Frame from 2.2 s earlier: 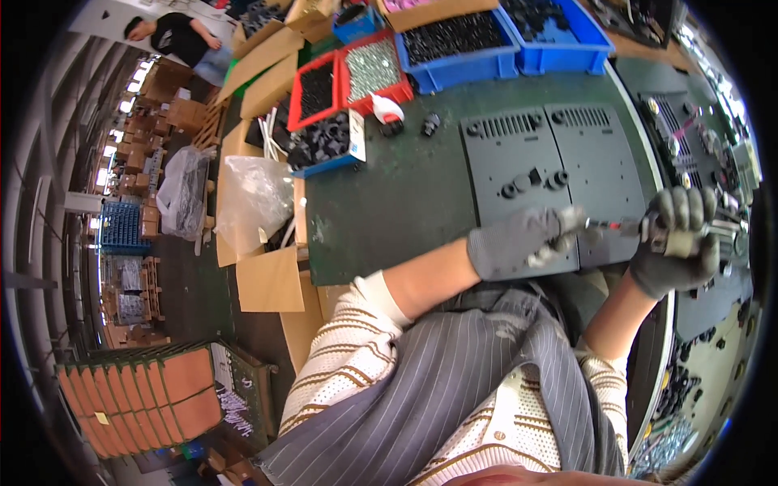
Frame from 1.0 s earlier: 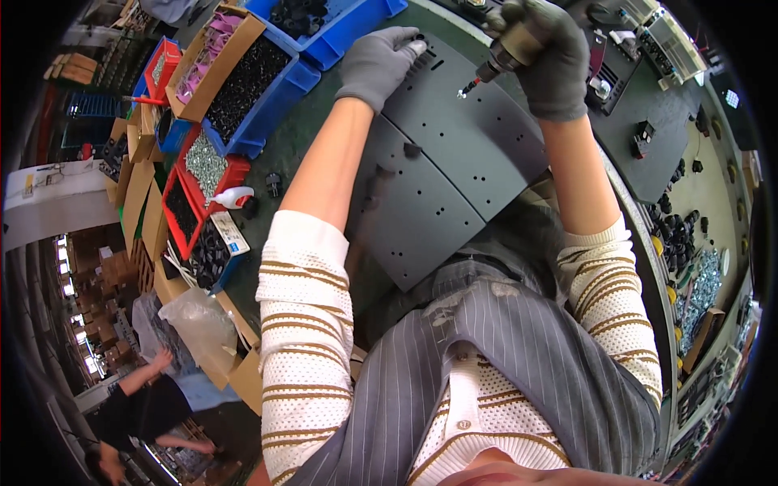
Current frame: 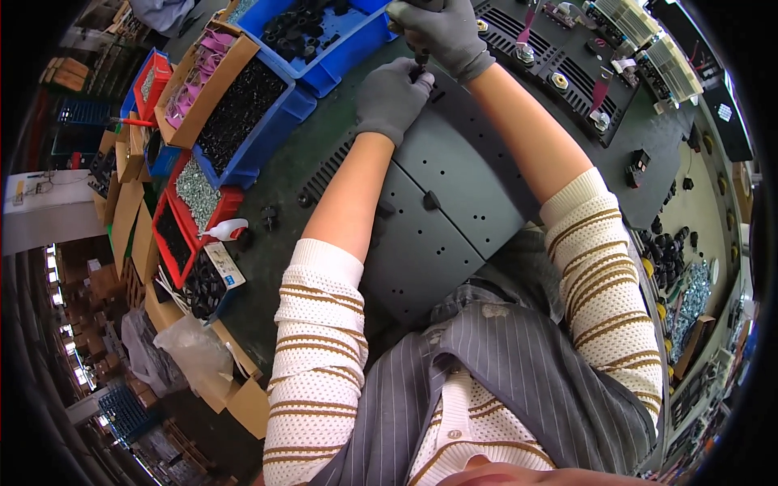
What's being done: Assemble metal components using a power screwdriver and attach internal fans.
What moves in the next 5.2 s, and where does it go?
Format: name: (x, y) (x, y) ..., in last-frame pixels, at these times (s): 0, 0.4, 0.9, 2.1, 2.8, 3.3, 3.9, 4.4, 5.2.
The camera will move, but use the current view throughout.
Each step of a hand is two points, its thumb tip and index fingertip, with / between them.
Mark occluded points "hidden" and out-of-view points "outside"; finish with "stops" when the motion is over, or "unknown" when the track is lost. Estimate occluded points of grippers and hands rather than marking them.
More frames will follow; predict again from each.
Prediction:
pneumatic screwdriver: (423, 18) (424, 15) (450, 16) (410, 24) (598, 176) (593, 250) (599, 263) (610, 219) (615, 143)
round black rubber foot: (421, 77) (432, 78) (440, 78) (423, 71) (440, 82) stops
round black rubber foot: (430, 200) (430, 200) (430, 200) (430, 200) (430, 200) (430, 200) (430, 200) (454, 211) (544, 184)
handful of silver screws: hidden hidden hidden hidden (353, 196) (436, 269) (452, 283) hidden hidden
left hand: (431, 76)/(414, 67) (444, 75)/(427, 66) (452, 78)/(436, 70) (446, 75)/(424, 63) (366, 153)/(393, 149) (437, 234)/(467, 220) (460, 244)/(492, 237) (452, 235)/(447, 204) (544, 189)/(534, 168)
right hand: (392, 8)/outside (396, 13)/outside (418, 9)/outside (379, 11)/outside (548, 199)/(552, 152) (642, 249)/(633, 189) (641, 267)/(636, 220) (657, 215)/(641, 167) (597, 143)/(608, 108)

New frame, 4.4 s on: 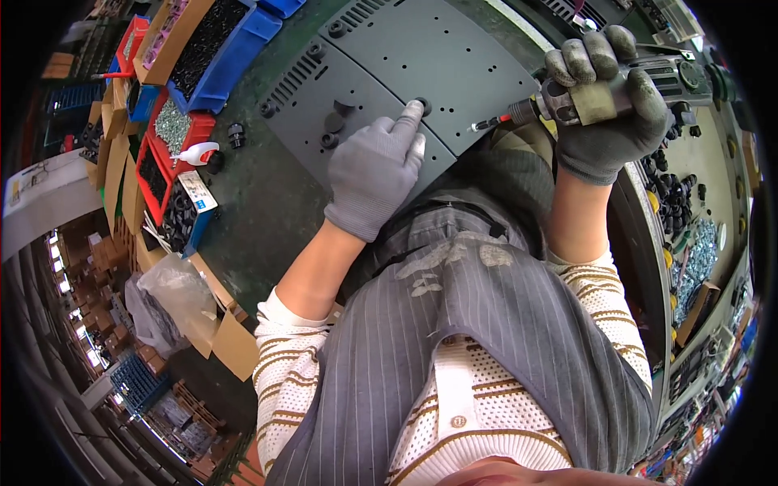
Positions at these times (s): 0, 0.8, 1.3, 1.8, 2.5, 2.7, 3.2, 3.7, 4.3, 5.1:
pneumatic screwdriver: (596, 101) (591, 24) (575, 18) (584, 32) (541, 101) (566, 84) (572, 92) (532, 73) (473, 45) (429, 105)
round black rubber foot: (421, 107) (523, 82) (521, 79) (521, 79) hidden hidden hidden hidden hidden hidden
round black rubber foot: (344, 108) (344, 108) (344, 108) (344, 108) (344, 108) (343, 109) (368, 89) (458, 137) stops
handful of silver screws: hidden hidden (445, 86) (405, 140) hidden hidden hidden hidden hidden (346, 176)
small silver screw: hidden hidden hidden hidden (442, 128) (445, 123) (457, 136) hidden hidden (454, 133)
left hand: (421, 134)/(414, 103) (525, 91)/(514, 72) (460, 58)/(469, 52) (406, 103)/(429, 92) (413, 120)/(445, 132) (363, 114)/(348, 96) (378, 93)/(366, 77) (471, 142)/(460, 119) (430, 104)/(429, 85) (339, 129)/(356, 120)
right hand: (652, 98)/(623, 45) (567, 19)/outside (527, 28)/(536, 2) (596, 15)/outside (603, 106)/(559, 19) (627, 75)/(586, 12) (620, 86)/(578, 16) (503, 86)/(494, 35) (446, 75)/(445, 20) (522, 76)/outside

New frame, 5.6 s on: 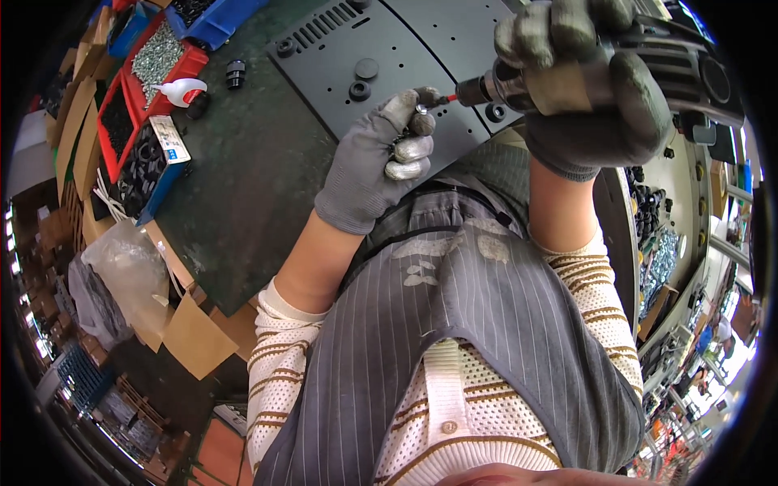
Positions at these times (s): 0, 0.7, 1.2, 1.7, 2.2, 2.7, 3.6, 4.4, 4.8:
pneumatic screwdriver: (571, 85) (578, 109) (577, 106) (594, 119) (561, 75) (552, 75) (519, 46) (554, 66) (552, 105)
round black rubber foot: (359, 91) (359, 91) (359, 91) (413, 117) (468, 134) (474, 133) stops
round black rubber foot: (366, 69) (366, 69) (366, 69) (366, 69) (366, 69) (366, 69) (366, 69) (355, 64) (345, 76)
handful of silver screws: hidden hidden hidden hidden hidden (382, 124) (364, 144) hidden hidden
small silver screw: (421, 108) (433, 128) (444, 136) (490, 134) hidden hidden (475, 133) stops
small silver screw: hidden hidden hidden hidden hidden hidden (381, 102) (422, 123) (435, 174)
left hand: (400, 91)/(432, 97) (422, 106)/(452, 113) (417, 127)/(427, 133) (422, 127)/(400, 109) (474, 144)/(460, 124) (396, 97)/(410, 82) (357, 95)/(381, 89) (375, 62)/(360, 56) (371, 84)/(352, 63)
right hand: (650, 79)/(619, 1) (635, 122)/(623, 51) (630, 108)/(614, 59) (634, 114)/(615, 56) (515, 95)/(517, 46) (521, 97)/(507, 39) (587, 16)/outside (620, 42)/outside (609, 102)/(554, 16)

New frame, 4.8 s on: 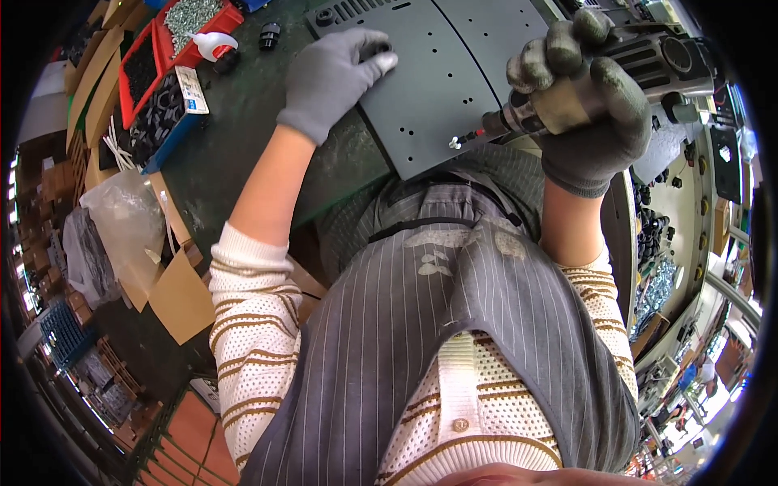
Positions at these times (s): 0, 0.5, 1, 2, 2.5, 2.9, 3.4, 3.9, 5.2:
pneumatic screwdriver: (571, 100) (496, 83) (440, 110) (449, 121) (440, 98) (580, 156) (614, 215) (599, 161) (599, 161)
bent black metal panel: (413, 85) (413, 85) (413, 85) (413, 85) (413, 85) (413, 85) (413, 85) (398, 73) (416, 84)
bent black metal panel: (492, 36) (492, 36) (492, 36) (492, 36) (492, 36) (492, 36) (492, 36) (492, 36) (628, 68)
round black rubber foot: (374, 52) (415, 151) (396, 173) (404, 164) (404, 164) (404, 164) (404, 164) hidden hidden
small silver screw: (455, 143) hidden hidden (404, 164) (404, 164) (404, 164) (404, 164) hidden hidden
left hand: (398, 64)/(382, 42) (430, 168)/(414, 144) (426, 169)/(405, 157) (396, 119)/(413, 61) outside (134, 30)/(139, 21) (470, 63)/(497, 52) (477, 161)/(498, 144) (367, 200)/(312, 156)
right hand: (625, 95)/(581, 16) (431, 119)/(444, 54) (398, 155)/(404, 120) (475, 137)/(438, 148) (457, 129)/(427, 110) (597, 215)/(571, 164) (612, 217)/(606, 219) (599, 192)/(581, 184) (657, 149)/(659, 117)

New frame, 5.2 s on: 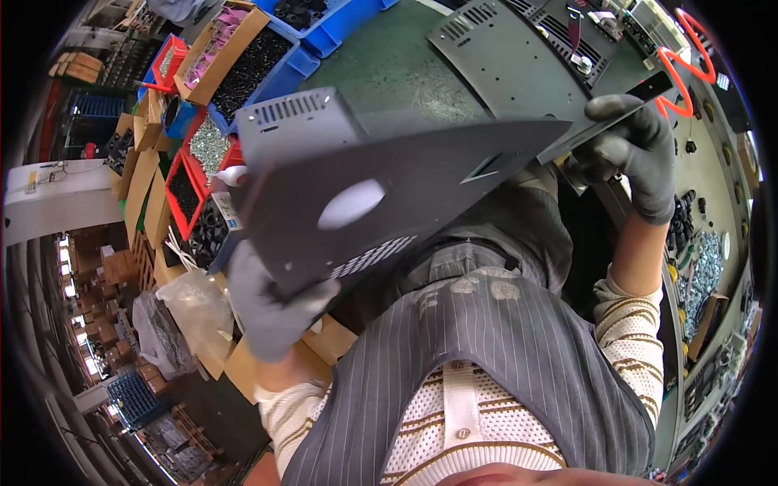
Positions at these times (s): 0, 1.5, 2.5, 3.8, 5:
bent black metal panel: (365, 194) (400, 153) (400, 153) (400, 153) (374, 139)
bent black metal panel: (529, 85) (446, 57) (449, 86) (461, 74) (401, 84)
red rocker switch: hidden (614, 115) hidden (499, 17) hidden
left hand: (345, 285)/(307, 265) (311, 113)/(310, 83) (536, 35)/(479, 17) (502, 28)/(457, 20) (395, 166)/(351, 131)
right hand: (599, 143)/(593, 106) (608, 123)/(628, 113) (528, 41)/(533, 10) (704, 91)/(701, 81) (439, 140)/(411, 122)

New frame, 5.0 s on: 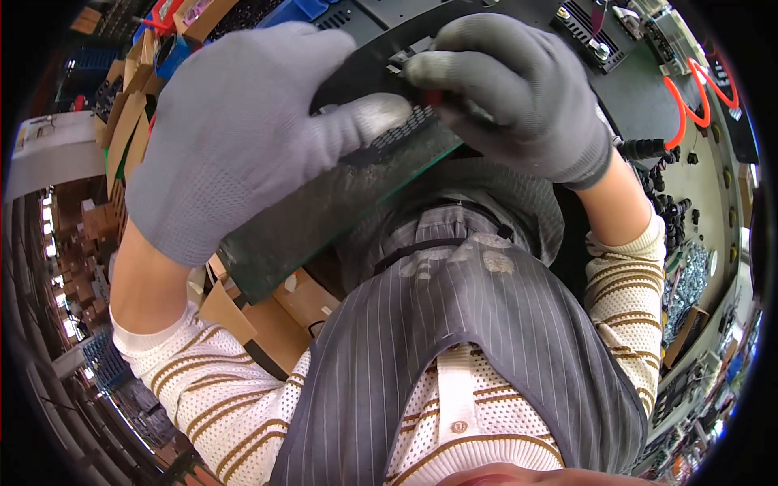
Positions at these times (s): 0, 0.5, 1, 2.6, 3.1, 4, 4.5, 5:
bent black metal panel: (365, 85) (400, 140) hidden (424, 113) (380, 116) (391, 45) (360, 40) (365, 40)
red rocker switch: (419, 75) hidden hidden (467, 46) (467, 46) hidden hidden hidden
pair of black wired fans: hidden hidden hidden hidden (81, 160) outside outside outside
left hand: (390, 124)/(332, 73) (465, 31)/(381, 26) unknown

